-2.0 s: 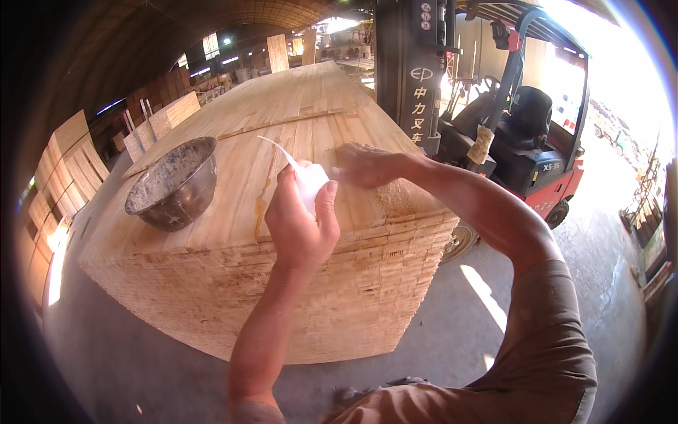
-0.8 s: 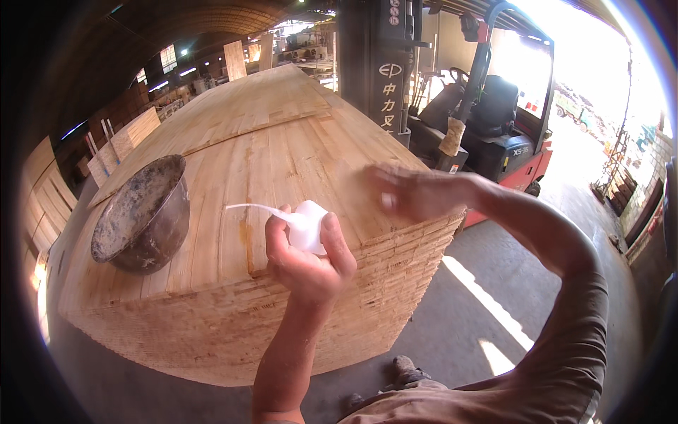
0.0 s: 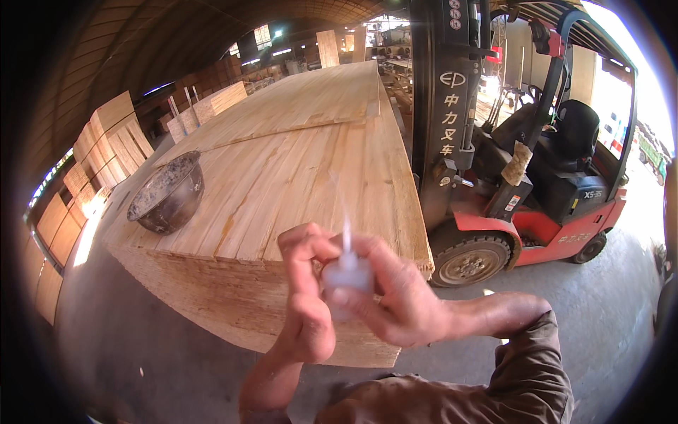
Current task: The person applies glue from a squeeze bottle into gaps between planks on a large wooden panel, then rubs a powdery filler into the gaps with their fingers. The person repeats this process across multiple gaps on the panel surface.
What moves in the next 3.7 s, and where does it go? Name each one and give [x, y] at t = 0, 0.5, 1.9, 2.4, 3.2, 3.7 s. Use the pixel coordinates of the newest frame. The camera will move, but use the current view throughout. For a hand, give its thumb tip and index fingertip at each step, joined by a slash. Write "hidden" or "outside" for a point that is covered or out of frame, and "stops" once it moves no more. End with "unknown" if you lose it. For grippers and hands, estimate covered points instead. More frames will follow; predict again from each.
white squeeze glue bottle with long nozzle: [347, 282] [456, 184] [394, 186] [390, 167] [389, 142] [386, 135]
left hand: [314, 295]/[310, 241] [318, 261]/[304, 255] stops
right hand: [335, 293]/[336, 237] [457, 201]/[452, 161] [409, 198]/[395, 175] [394, 181]/[390, 160] [392, 156]/[389, 138] [388, 145]/[386, 127]

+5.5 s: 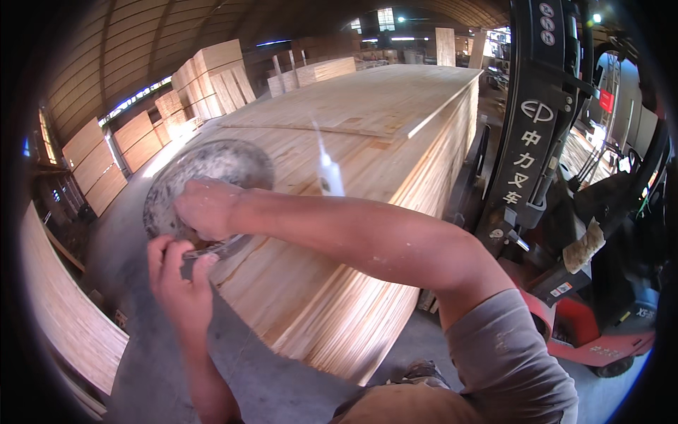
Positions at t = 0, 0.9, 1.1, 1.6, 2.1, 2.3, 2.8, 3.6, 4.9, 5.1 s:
left hand: [204, 259]/[186, 251] [405, 146]/[391, 146] [405, 148]/[392, 143] [398, 152]/[390, 145] [400, 152]/[376, 137] [402, 152]/[378, 137] [401, 153]/[388, 143] [400, 154]/[394, 144] [406, 151]/[393, 148] [404, 151]/[394, 149]
right hand: [197, 223]/[200, 218] [403, 128]/[394, 128] [410, 134]/[398, 127] [411, 140]/[396, 134] [411, 128]/[400, 140] [420, 126]/[397, 134] [415, 121]/[415, 137] [421, 128]/[419, 132] [387, 93]/[391, 104] [371, 83]/[360, 81]

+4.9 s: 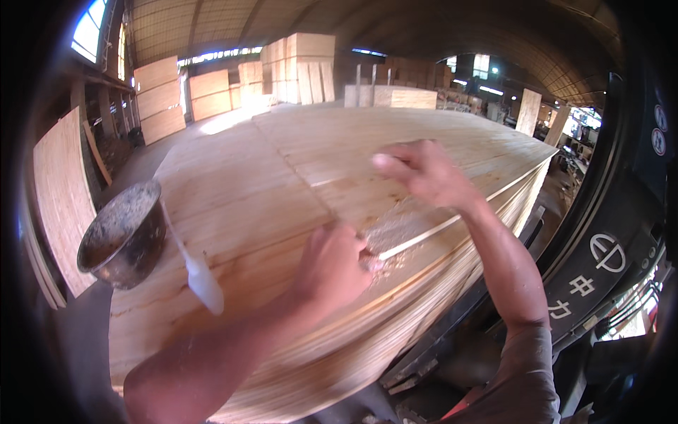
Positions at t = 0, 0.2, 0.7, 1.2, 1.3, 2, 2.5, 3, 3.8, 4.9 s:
white squeeze glue bottle with long nozzle: [206, 286] [206, 286] [178, 280] [354, 140] [449, 163] [439, 206] [432, 205] [450, 202] [467, 196] [491, 207]
left hand: [374, 263]/[361, 249] [373, 262]/[361, 252] [355, 268]/[350, 259] [367, 264]/[355, 252] [371, 262]/[356, 246] [371, 265]/[359, 239] [372, 262]/[357, 234] [372, 259]/[360, 242] [371, 258]/[361, 248] [356, 259]/[350, 234]
right hand: [376, 163]/[392, 178] [318, 149]/[328, 134] [200, 323]/[182, 284] [352, 141]/[344, 125] [448, 164]/[438, 142] [445, 215]/[433, 198] [444, 213]/[423, 196] [457, 210]/[445, 194] [470, 203]/[461, 184] [491, 205]/[489, 201]

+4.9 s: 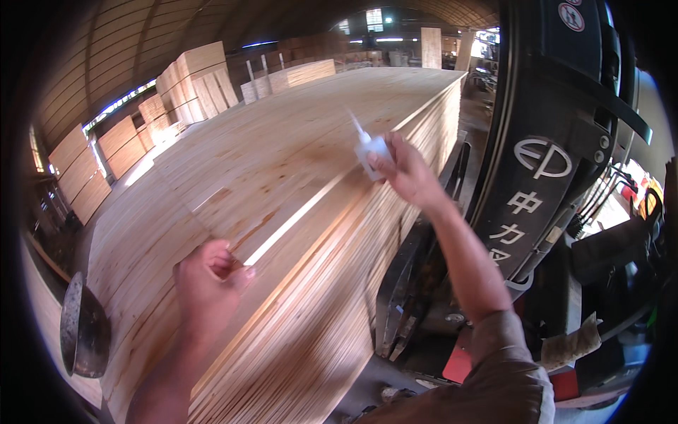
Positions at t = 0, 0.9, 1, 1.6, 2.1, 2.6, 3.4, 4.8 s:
white squeeze glue bottle with long nozzle: [375, 157] [398, 247] [398, 248] [396, 246] [399, 241] [399, 297] outside [160, 322]
metal bowl of powdery filler: [85, 328] [85, 328] [85, 328] [85, 328] [85, 328] [85, 328] [87, 316] [118, 281]
left hand: [244, 270]/[231, 248] [243, 275]/[230, 249] [244, 274]/[231, 250] [248, 271]/[224, 240] [134, 294]/[117, 269] outside [84, 348]/[74, 327] [115, 293]/[113, 286]
right hand: [371, 156]/[373, 152] [387, 247]/[402, 236] [387, 247]/[402, 236] [385, 247]/[399, 235] [388, 243]/[402, 231] [386, 299]/[396, 284] outside [154, 319]/[161, 321]

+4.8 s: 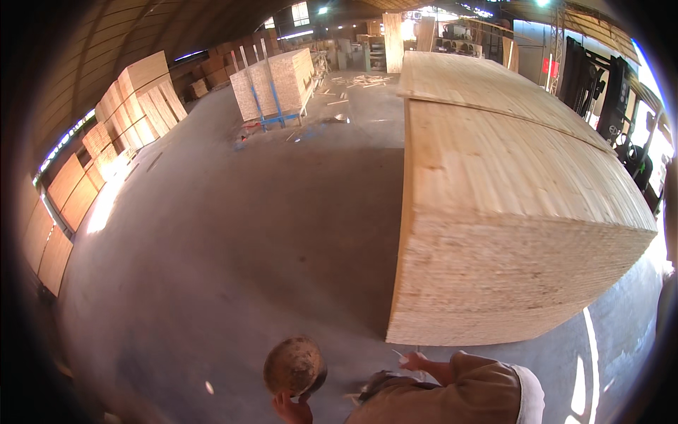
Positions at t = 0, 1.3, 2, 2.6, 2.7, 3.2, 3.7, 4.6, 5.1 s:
white squeeze glue bottle with long nozzle: [408, 361] [277, 143] [293, 120] [301, 90] [304, 86] [322, 75] [331, 71] [351, 62] [357, 63]
metal bowl of powdery filler: [296, 369] [260, 157] [295, 112] [304, 90] [307, 85] [323, 75] [332, 69] [352, 63] [358, 63]
left hand: [303, 394]/[285, 387] [249, 167]/[249, 163] [284, 118]/[286, 116] [297, 93]/[297, 91] [300, 88]/[300, 87] [317, 76]/[317, 75] [326, 70]/[327, 68] [337, 68]/[338, 68] [342, 62]/[342, 62]
right hand: [396, 367]/[399, 361] [274, 144]/[278, 144] [292, 119]/[295, 119] [315, 87]/[318, 86] [322, 86]/[325, 87] [328, 73]/[327, 77] [335, 69]/[335, 71] [355, 61]/[354, 62] [360, 61]/[361, 63]

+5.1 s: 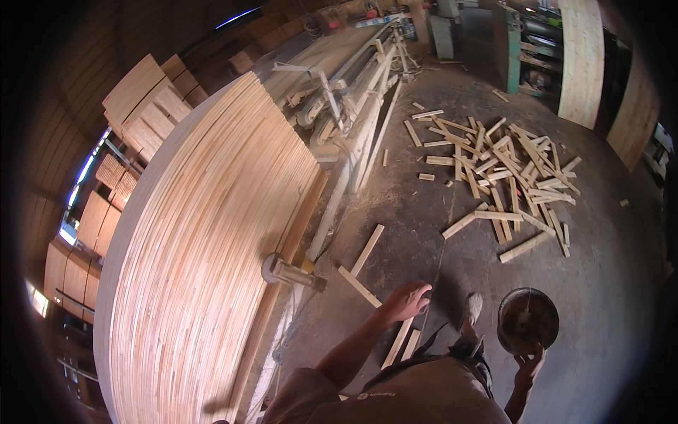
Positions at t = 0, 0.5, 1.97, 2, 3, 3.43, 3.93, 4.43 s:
white squeeze glue bottle with long nozzle: [523, 321] [457, 133] [322, 83] [322, 82] [322, 83] [321, 79] [317, 58] [345, 84]
metal bowl of powdery filler: [528, 322] [463, 134] [325, 81] [325, 81] [323, 80] [320, 77] [320, 56] [348, 77]
left hand: [424, 300]/[426, 288] [377, 211]/[374, 211] [235, 87]/[232, 92] [234, 88]/[232, 93] [243, 80]/[239, 84] [248, 83]/[239, 82] [244, 90]/[236, 82] [318, 139]/[311, 143]
right hand: [541, 347]/[539, 339] [484, 141]/[480, 140] [341, 75]/[338, 74] [341, 75]/[338, 74] [337, 73]/[335, 75] [335, 77]/[330, 72] [335, 45]/[331, 49] [347, 61]/[346, 68]

